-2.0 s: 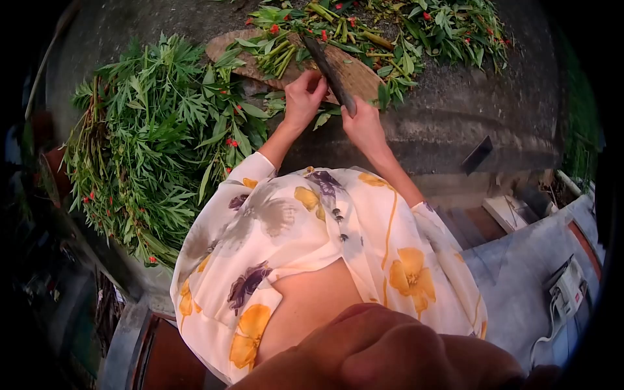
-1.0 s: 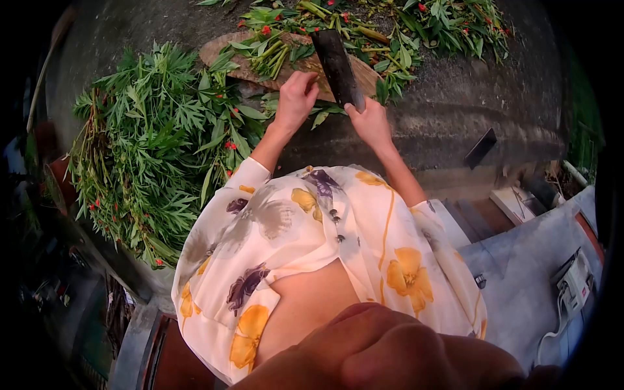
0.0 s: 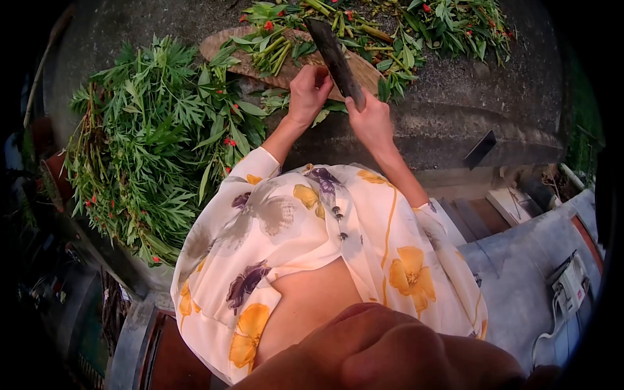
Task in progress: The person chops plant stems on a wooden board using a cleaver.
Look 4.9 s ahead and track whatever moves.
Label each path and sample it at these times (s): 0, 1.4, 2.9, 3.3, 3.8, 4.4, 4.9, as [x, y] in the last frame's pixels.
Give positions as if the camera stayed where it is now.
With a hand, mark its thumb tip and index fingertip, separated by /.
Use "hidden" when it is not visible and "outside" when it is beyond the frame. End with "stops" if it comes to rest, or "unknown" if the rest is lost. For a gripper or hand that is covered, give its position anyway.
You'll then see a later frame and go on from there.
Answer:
dark metal cleaver: [334, 60] [333, 69] [332, 86] [350, 59] [387, 55] [374, 50] [361, 52]
short green stem piece: [327, 74] [325, 80] [324, 83] [324, 57] [341, 47] hidden hidden
short green stem piece: hidden hidden hidden hidden hidden [268, 40] [326, 61]
left hand: [327, 75]/[324, 70] [325, 80]/[321, 75] [323, 88]/[320, 83] [332, 54]/[318, 47] [343, 56]/[334, 42] [267, 46]/[263, 41] [323, 65]/[326, 55]
right hand: [349, 95]/[354, 96] [347, 107]/[352, 105] [345, 109]/[351, 104] [360, 94]/[364, 94] [375, 90]/[378, 94] [359, 91]/[359, 96] [357, 90]/[362, 94]

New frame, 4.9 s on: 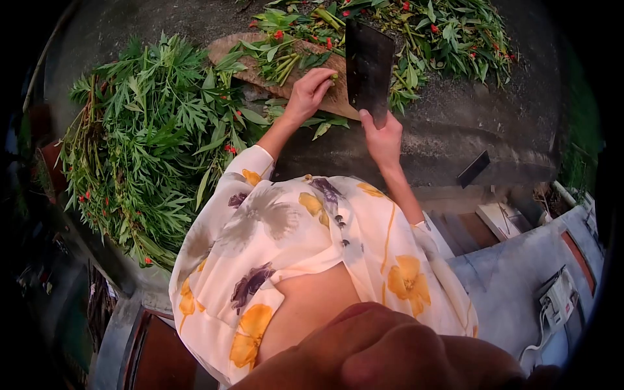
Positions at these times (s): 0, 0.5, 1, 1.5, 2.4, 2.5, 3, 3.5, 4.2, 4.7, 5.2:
dark metal cleaver: [369, 70] [349, 68] [341, 68] [342, 71] [343, 70] [339, 70] [333, 75] [328, 73] [350, 75] [359, 76] [346, 72]
left hand: [329, 79]/[334, 70] [329, 81]/[333, 70] [329, 83]/[329, 69] [330, 81]/[332, 70] [328, 80]/[325, 78] [328, 84]/[326, 81] [323, 87]/[323, 83] [325, 81]/[323, 70] [323, 82]/[321, 78] [325, 90]/[326, 84] [329, 88]/[327, 83]
right hand: [362, 108]/[366, 112] [355, 106]/[361, 106] [354, 105]/[360, 103] [355, 108]/[362, 109] [356, 108]/[361, 106] [353, 109]/[358, 107] [347, 111]/[352, 107] [346, 109]/[352, 103] [358, 109]/[363, 109] [363, 111]/[367, 112] [354, 111]/[360, 110]

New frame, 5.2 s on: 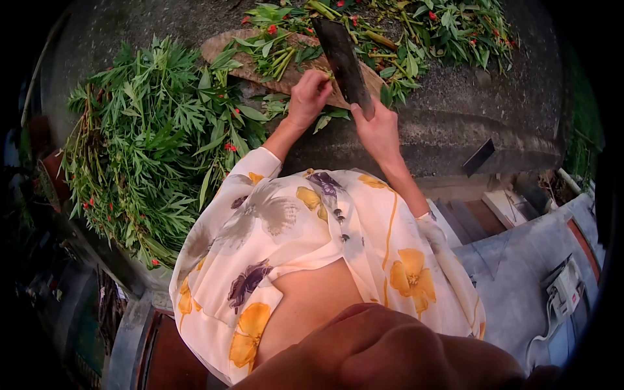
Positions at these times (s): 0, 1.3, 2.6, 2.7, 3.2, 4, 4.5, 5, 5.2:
dark metal cleaver: [342, 63] [328, 70] [327, 72] [327, 71] [321, 73] [424, 69] [412, 58] [339, 58] [340, 60]
short green stem piece: [329, 76] [324, 80] [323, 80] [323, 80] [308, 84] hidden hidden hidden hidden
short green stem piece: hidden hidden hidden hidden hidden hidden [343, 50] [327, 68] [329, 68]
left hand: [327, 80]/[325, 75] [326, 82]/[322, 78] [324, 81]/[322, 75] [322, 80]/[320, 74] [309, 82]/[309, 79] [381, 60]/[377, 55] [344, 54]/[341, 46] [326, 68]/[322, 64] [328, 68]/[323, 65]
right hand: [353, 103]/[359, 102] [346, 106]/[353, 108] [344, 106]/[347, 103] [343, 106]/[348, 103] [344, 106]/[348, 103] [395, 99]/[395, 112] [391, 94]/[390, 104] [350, 97]/[358, 97] [351, 97]/[359, 97]

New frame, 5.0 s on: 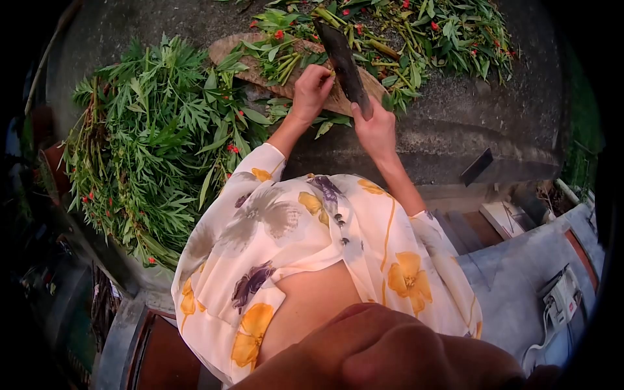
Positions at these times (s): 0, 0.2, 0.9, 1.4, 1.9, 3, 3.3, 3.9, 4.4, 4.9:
dark metal cleaver: [343, 64] [344, 67] [344, 72] [342, 71] [342, 71] [335, 72] [323, 73] [324, 74] [340, 74] [404, 68]
short green stem piece: [331, 74] [333, 74] [333, 72] [332, 72] [330, 72] [322, 76] [315, 76] [315, 77] [314, 76] hidden
left hand: [330, 74]/[326, 70] [332, 75]/[327, 71] [333, 76]/[329, 71] [332, 75]/[328, 71] [330, 76]/[326, 71] [323, 77]/[320, 73] [316, 77]/[313, 73] [317, 79]/[314, 75] [316, 76]/[313, 72] [341, 84]/[342, 72]
right hand: [353, 103]/[360, 104] [354, 103]/[361, 104] [356, 105]/[363, 108] [355, 104]/[362, 106] [355, 105]/[362, 107] [350, 104]/[355, 105] [342, 104]/[347, 99] [345, 106]/[348, 100] [358, 107]/[363, 106] [391, 102]/[395, 111]

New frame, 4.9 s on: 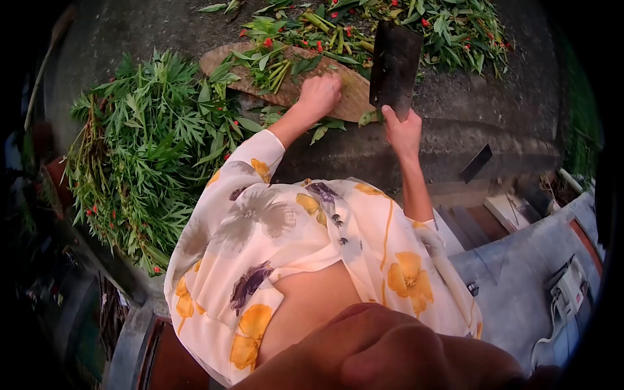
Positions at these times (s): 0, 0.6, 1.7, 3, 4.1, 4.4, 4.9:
dark metal cleaver: [395, 68] [407, 70] [339, 73] [337, 72] [331, 73] stops
short green stem piece: hidden hidden [327, 85] [329, 85] [324, 85] [323, 88] [306, 86]
left hand: [333, 88]/[333, 76] [297, 67]/[293, 64] [325, 85]/[326, 78] [327, 84]/[325, 78] [324, 87]/[322, 81] [323, 89]/[321, 82] [298, 83]/[301, 79]
right hand: [384, 104]/[388, 113] [383, 107]/[387, 117] [350, 109]/[356, 110] [349, 108]/[355, 108] [343, 106]/[350, 108] stops

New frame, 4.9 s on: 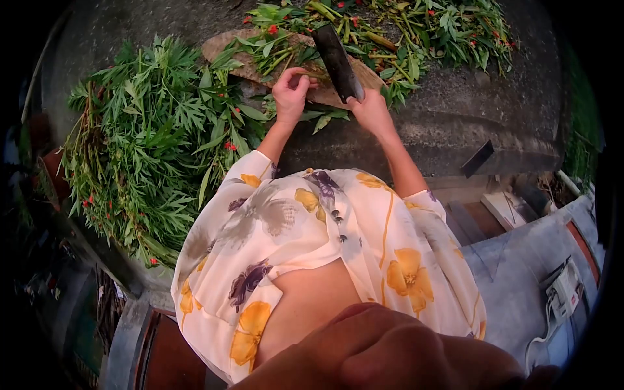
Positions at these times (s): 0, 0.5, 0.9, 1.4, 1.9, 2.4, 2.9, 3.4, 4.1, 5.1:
dark metal cleaver: [337, 63] [376, 61] [383, 67] [370, 70] [359, 64] [347, 67] [345, 69] [342, 70] [338, 73] [337, 73]
short green stem piece: [312, 75] [335, 72] [338, 71] [333, 76] [333, 80] [334, 82] [336, 82] [335, 83] [331, 82] [321, 74]
left hand: [304, 72]/[306, 67] [325, 57]/[325, 49] [344, 80]/[336, 79] [334, 79]/[330, 77] [329, 84]/[327, 78] [332, 84]/[329, 79] [335, 84]/[333, 81] [334, 84]/[333, 81] [331, 85]/[329, 81] [320, 73]/[315, 71]
right hand: [350, 97]/[354, 97] [371, 98]/[374, 104] [375, 104]/[378, 111] [369, 106]/[373, 113] [363, 100]/[367, 103] [356, 103]/[361, 103] [357, 105]/[366, 109] [358, 104]/[365, 107] [356, 105]/[361, 106] [354, 103]/[359, 101]

